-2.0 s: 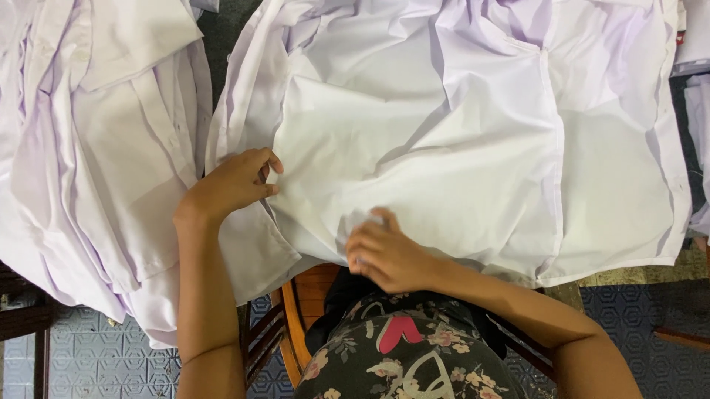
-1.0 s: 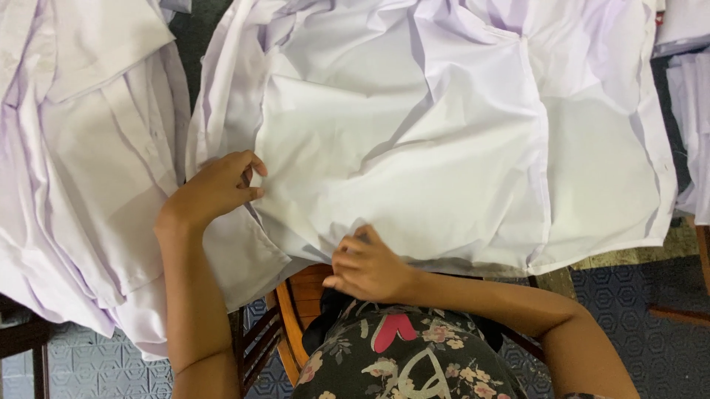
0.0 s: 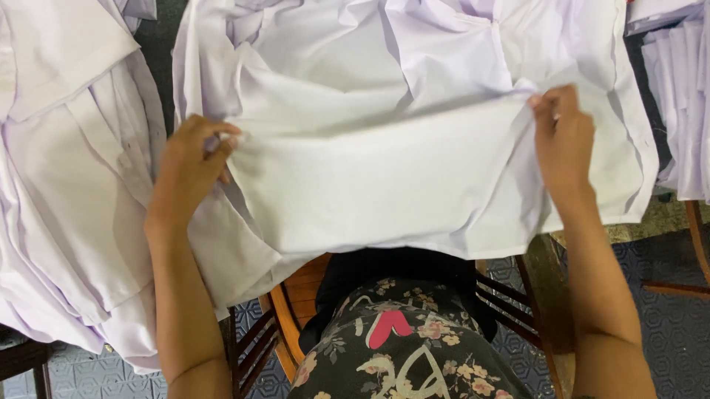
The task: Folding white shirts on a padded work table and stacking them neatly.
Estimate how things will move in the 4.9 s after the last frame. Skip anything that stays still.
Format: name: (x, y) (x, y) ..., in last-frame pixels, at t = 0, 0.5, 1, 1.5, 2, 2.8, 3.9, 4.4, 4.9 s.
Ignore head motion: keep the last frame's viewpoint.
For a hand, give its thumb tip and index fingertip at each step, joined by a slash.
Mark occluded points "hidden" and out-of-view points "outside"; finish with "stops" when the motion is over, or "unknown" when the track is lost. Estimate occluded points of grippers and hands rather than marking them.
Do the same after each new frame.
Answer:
white short-sleeved shirt with pocket badge: (394, 116) (386, 108) (392, 84) (395, 89) (400, 91) (399, 98) (390, 99) (435, 101) (437, 103)
left hand: (232, 139)/(241, 138) (232, 112)/(234, 106) (261, 112)/(264, 88) (379, 184)/(370, 145) (345, 225)/(334, 185) (241, 222)/(215, 206) (201, 228)/(170, 205) (410, 239)/(429, 222) (386, 241)/(399, 232)
right hand: (536, 101)/(544, 105) (523, 44)/(540, 50) (516, 68)/(518, 59) (409, 189)/(402, 154) (462, 217)/(459, 178) (430, 234)/(423, 190) (409, 249)/(395, 228) (409, 198)/(378, 191) (416, 182)/(392, 147)

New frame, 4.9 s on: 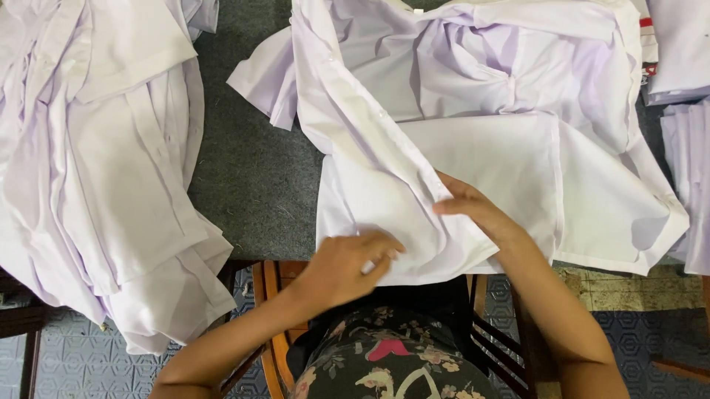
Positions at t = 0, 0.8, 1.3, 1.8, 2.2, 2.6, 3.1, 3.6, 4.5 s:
white short-sleeved shirt with pocket badge: (455, 139) (465, 136) (467, 136) (458, 143) (453, 151) (452, 152) (465, 152) (479, 149) outside
left hand: (388, 258)/(401, 252) (304, 114)/(260, 92) (226, 116)/(215, 96) (164, 117)/(172, 102) (162, 163)/(168, 172) (217, 151)/(222, 142) (303, 92)/(304, 66) (409, 66)/(366, 9) outside
right hand: (425, 208)/(407, 173) (498, 221)/(494, 222) (510, 210)/(507, 230) (533, 185)/(552, 207) (551, 214)/(566, 235) (564, 190)/(584, 171) (607, 199)/(605, 201) (625, 200)/(630, 198) unknown

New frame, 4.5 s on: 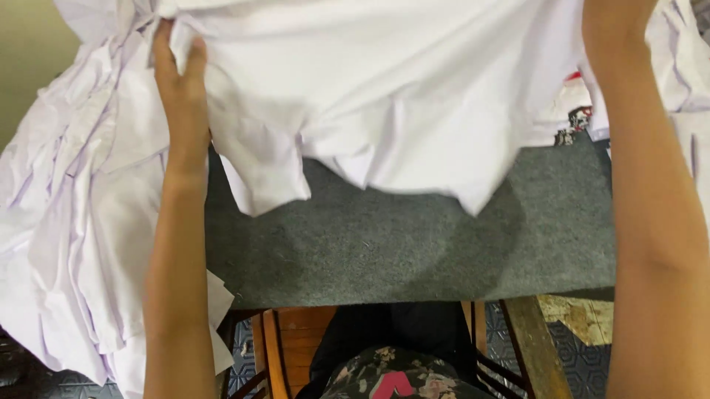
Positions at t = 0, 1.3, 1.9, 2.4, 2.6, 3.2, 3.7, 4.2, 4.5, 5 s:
white short-sleeved shirt with pocket badge: (388, 78) (389, 149) (368, 140) (368, 150) (374, 154) (383, 161) (380, 168) (378, 173) (379, 180) (382, 188)
left hand: (197, 41)/(164, 14) (198, 166)/(155, 128) (220, 77)/(216, 87) (138, 127)/(136, 152) (178, 93)/(185, 112) (220, 159)/(199, 157) (226, 252)/(227, 223) (233, 277)/(234, 281) (221, 265)/(230, 262) (226, 282)/(218, 301)

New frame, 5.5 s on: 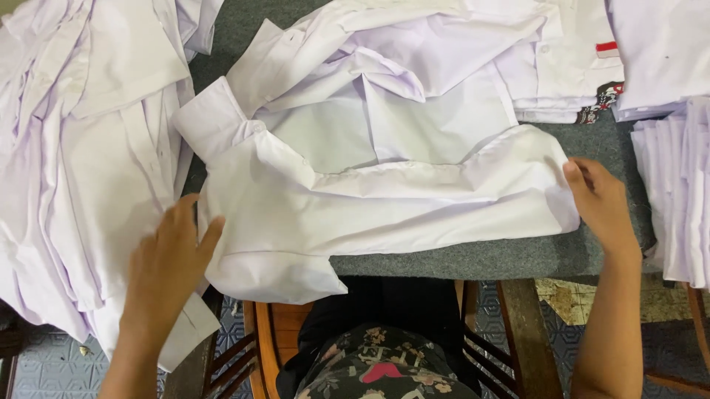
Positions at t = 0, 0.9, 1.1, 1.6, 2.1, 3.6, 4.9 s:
white short-sleeved shirt with pocket badge: (386, 155) (391, 138) (392, 138) (393, 135) (397, 140) (389, 152) (388, 133)
left hand: (220, 218)/(192, 197) (241, 116)/(229, 119) (248, 127)/(244, 112) (272, 209)/(256, 173) (270, 213)/(256, 178) (328, 68)/(319, 13) (285, 4)/(279, 6)
right hand: (567, 166)/(564, 162) (547, 130)/(550, 132) (530, 135)/(538, 130) (566, 122)/(556, 127) (587, 144)/(576, 161) (524, 53)/(554, 25) outside

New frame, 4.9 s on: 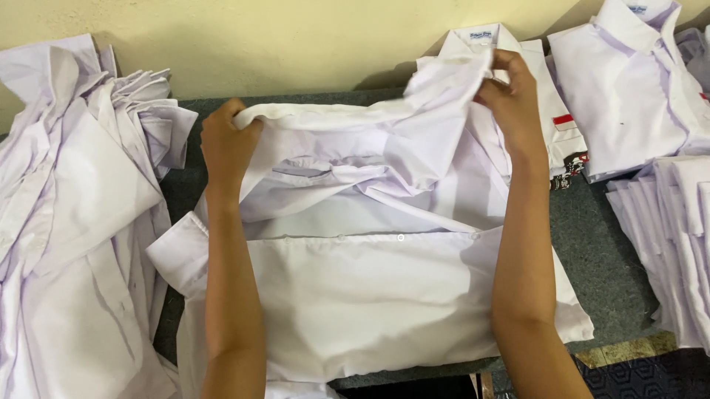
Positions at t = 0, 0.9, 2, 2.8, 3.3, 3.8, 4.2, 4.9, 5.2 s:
white short-sleeved shirt with pocket badge: (372, 233) (373, 230) (374, 225) (378, 232) (374, 236) (374, 251) (380, 247) (384, 246) (383, 242)
left hand: (257, 123)/(251, 126) (244, 122)/(232, 127) (243, 115)/(232, 99) (277, 231)/(285, 213) (266, 203)/(260, 199) (262, 208)/(261, 202) (187, 133)/(215, 115) (248, 134)/(242, 153) (248, 137)/(247, 168)
right hand: (472, 77)/(483, 53) (460, 100)/(462, 103) (532, 88)/(539, 73) (393, 137)/(379, 128) (411, 180)/(427, 179) (431, 224)/(443, 236) (550, 159)/(566, 147) (545, 106)/(575, 118) (546, 82)/(566, 88)

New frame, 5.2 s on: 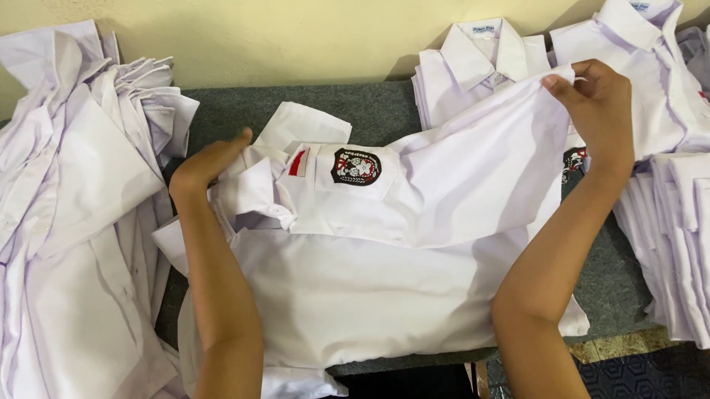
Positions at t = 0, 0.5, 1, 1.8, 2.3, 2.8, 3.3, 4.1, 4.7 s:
left hand: (250, 126)/(249, 158) (220, 104)/(225, 104) (190, 98)/(185, 82) (238, 184)/(238, 157) (206, 170)/(203, 164) (196, 201)/(205, 207) (218, 202)/(211, 199) (164, 196)/(172, 208) (229, 146)/(223, 148)
right hand: (547, 76)/(567, 83) (556, 66)/(559, 78) (556, 66)/(554, 74) (500, 58)/(490, 49) (303, 194)/(290, 162) (272, 194)/(273, 165) (253, 207)/(237, 195) (261, 243)/(235, 239) (323, 203)/(303, 197)

